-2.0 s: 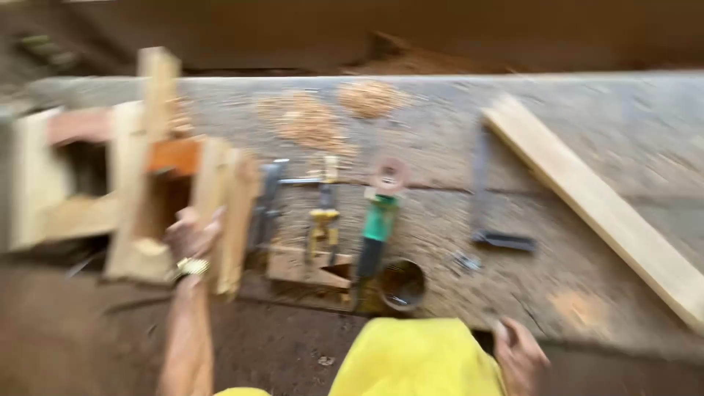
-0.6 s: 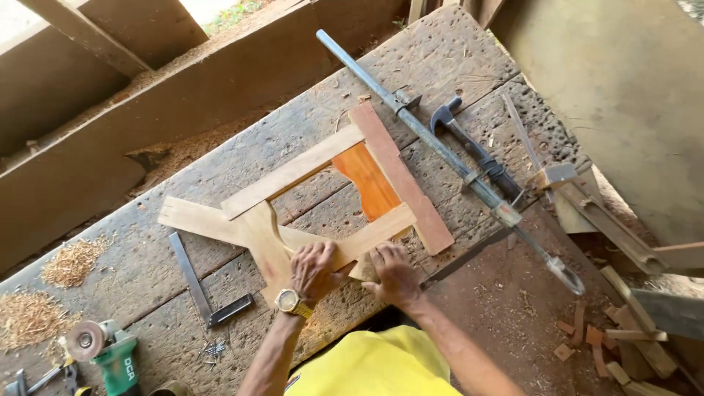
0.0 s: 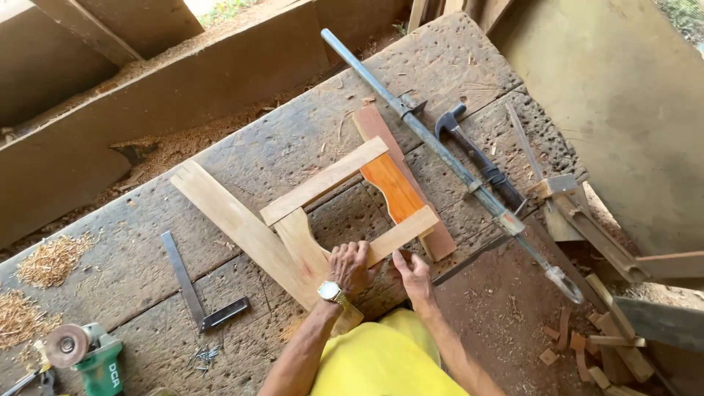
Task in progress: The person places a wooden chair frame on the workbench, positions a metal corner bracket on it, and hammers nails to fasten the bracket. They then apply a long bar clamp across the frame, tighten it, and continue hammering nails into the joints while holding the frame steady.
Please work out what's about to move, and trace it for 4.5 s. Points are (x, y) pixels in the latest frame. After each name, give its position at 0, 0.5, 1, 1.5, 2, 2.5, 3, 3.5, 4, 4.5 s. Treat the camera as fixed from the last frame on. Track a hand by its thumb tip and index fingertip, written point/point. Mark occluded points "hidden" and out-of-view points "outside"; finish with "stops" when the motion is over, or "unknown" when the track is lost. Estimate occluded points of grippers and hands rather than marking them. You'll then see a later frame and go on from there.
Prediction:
wooden chair frame with orange panel: (350, 215) (345, 217) (345, 213) (345, 214) (349, 219) (334, 226) (284, 266) (285, 277) (285, 238) (298, 225)
left hand: (376, 265)/(362, 247) (333, 208)/(309, 189) (355, 223)/(323, 179) (357, 225)/(325, 181) (349, 213)/(320, 178) (326, 195)/(313, 172) (280, 212)/(263, 188) (263, 222)/(246, 198) (250, 223)/(232, 217) (235, 235)/(250, 252)
right hand: (390, 255)/(392, 261) (402, 209)/(419, 210) (358, 155)/(390, 160) (364, 159)/(389, 162) (368, 171)/(393, 167) (352, 211)/(358, 171) (272, 313)/(266, 220) (280, 331)/(266, 239) (342, 252)/(279, 265) (328, 200)/(339, 193)

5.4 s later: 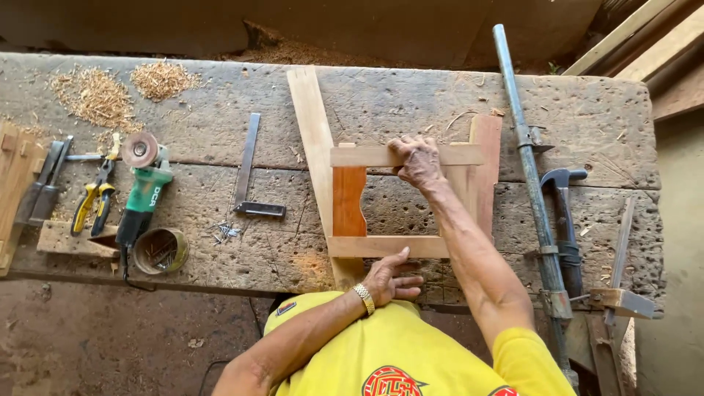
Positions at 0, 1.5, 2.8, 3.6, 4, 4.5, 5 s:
wooden chair frame with orange panel: (405, 200) (442, 190) (421, 192) (407, 190) stops
metal try square with black handle: (245, 176) (245, 176) (245, 176) (257, 175) (264, 169) (253, 128) (329, 174)
long pale wooden plank: (322, 176) (339, 152) (344, 148) stops
left hand: (408, 249)/(408, 258) (374, 276)/(329, 234) (385, 205)/(348, 181) (273, 193)/(239, 201) (249, 184)/(233, 194) (221, 151)/(241, 163) (307, 157)/(306, 146)
right hand: (393, 168)/(391, 145) (411, 251)/(420, 212) (492, 185)/(512, 174) (387, 273)/(389, 258) (369, 274)/(375, 255) (388, 263)/(396, 247) (448, 291)/(458, 283)

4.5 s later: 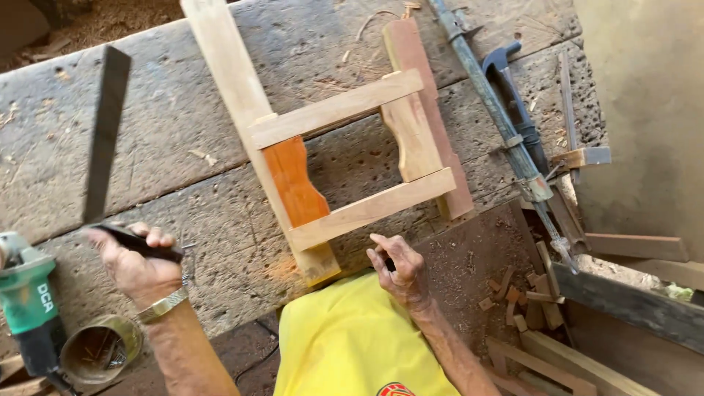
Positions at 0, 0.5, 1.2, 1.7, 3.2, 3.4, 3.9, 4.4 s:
wooden chair frame with orange panel: (352, 160) (352, 160) (352, 160) (350, 168) (332, 173) stops
metal try square with black handle: (101, 165) (254, 175) (246, 231) (384, 115) (399, 110) stops
claw hammer: (515, 105) (515, 105) (515, 105) (515, 105) (515, 105) (484, 103) (540, 112) (478, 238)
left hand: (77, 236)/(121, 232) (212, 182)/(201, 167) (209, 201)/(199, 173) (371, 80)/(374, 54) (397, 108)/(380, 72) (397, 107)/(379, 71) (400, 111)/(380, 55) (396, 106)/(373, 65)
right hand: (371, 252)/(372, 235) (436, 246)/(444, 234) (525, 114)/(527, 108) (434, 170)/(453, 153) (504, 109)/(509, 99) (470, 110)/(492, 96) (548, 55)/(547, 56) (477, 229)/(459, 235)

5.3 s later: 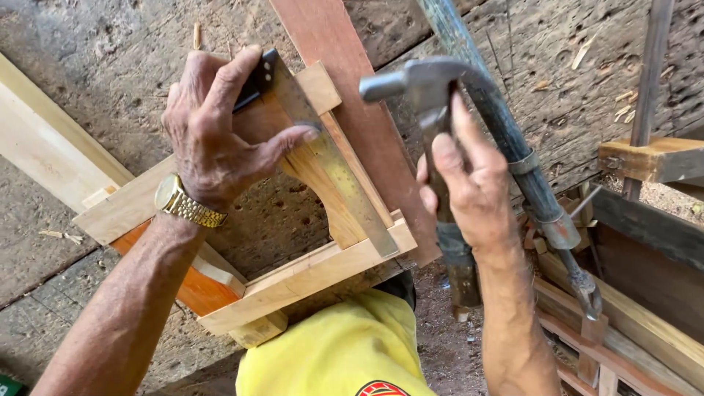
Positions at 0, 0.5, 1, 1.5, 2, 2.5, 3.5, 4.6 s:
metal try square with black handle: (313, 137) (313, 133) (321, 132) (326, 130) (320, 124) stops
claw hammer: (442, 154) (421, 138) (435, 186) (429, 198) (431, 199) (427, 202) (427, 198) (411, 123)
left hand: (321, 131)/(258, 41) (318, 127)/(255, 39) (316, 122)/(255, 39) (312, 119)/(257, 39) (319, 118)/(266, 37) (313, 119)/(256, 35) (323, 125)/(272, 54) (319, 135)/(255, 42)
right hand: (439, 146)/(450, 86) (411, 123)/(418, 67) (430, 182)/(444, 128) (384, 233)/(446, 150) (389, 233)/(450, 156) (386, 235)/(446, 154) (386, 234)/(437, 151) (394, 130)/(413, 64)

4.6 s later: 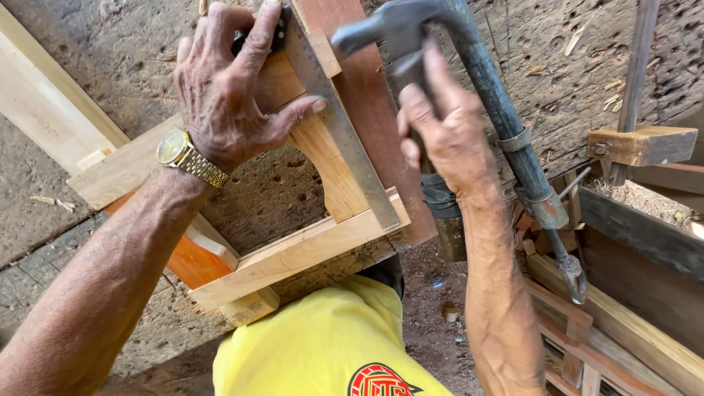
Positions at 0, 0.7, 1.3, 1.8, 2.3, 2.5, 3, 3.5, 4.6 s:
wooden chair frame with orange panel: (253, 179) (247, 174) (202, 175) stops
metal try square with black handle: (328, 105) (313, 97) outside outside stops
claw hammer: (418, 99) (462, 155) (570, 47) (566, 2) stops
long metal bar clamp: (495, 99) (495, 99) (495, 99) (495, 99) (487, 28) outside (480, 21) (275, 68) (232, 124)
left hand: (332, 98)/outside (322, 92)/outside outside outside (549, 161)/(490, 116) (579, 53)/(526, 56) (561, 141)/(516, 146) (343, 226)/(348, 213) (283, 217)/(302, 207)
right hand: (405, 95)/(425, 31) (446, 162)/(492, 105) (570, 48)/(581, 34) (511, 258)/(559, 244) (503, 191)/(547, 160) (523, 190)/(561, 163) (494, 214)/(547, 161) (407, 298)/(426, 274) (326, 282)/(342, 240)

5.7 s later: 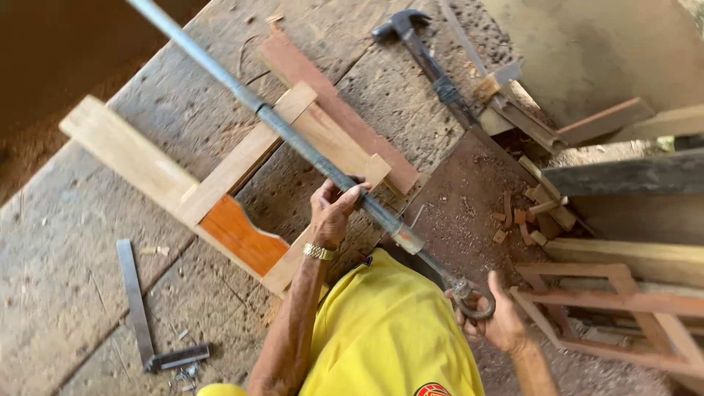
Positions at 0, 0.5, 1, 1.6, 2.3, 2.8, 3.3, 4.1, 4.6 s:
long metal bar clamp: (319, 162) (308, 153) (312, 164) (306, 157) (301, 143) (292, 146) (294, 144) (296, 148) (296, 154)
left hand: (356, 191)/(355, 177) (350, 187)/(349, 171) (351, 188)/(342, 162) (362, 183)/(357, 186) (327, 131)/(308, 146) (327, 143)/(305, 145) (325, 145)/(304, 144) (331, 153)/(308, 148) (328, 156)/(300, 150)
right hand: (492, 273)/(450, 295) (453, 289)/(473, 289) (470, 286)/(477, 299) (445, 290)/(458, 271) (441, 282)/(453, 262) (433, 284)/(454, 261) (448, 292)/(457, 270) (463, 291)/(461, 275) (457, 288)/(451, 287)

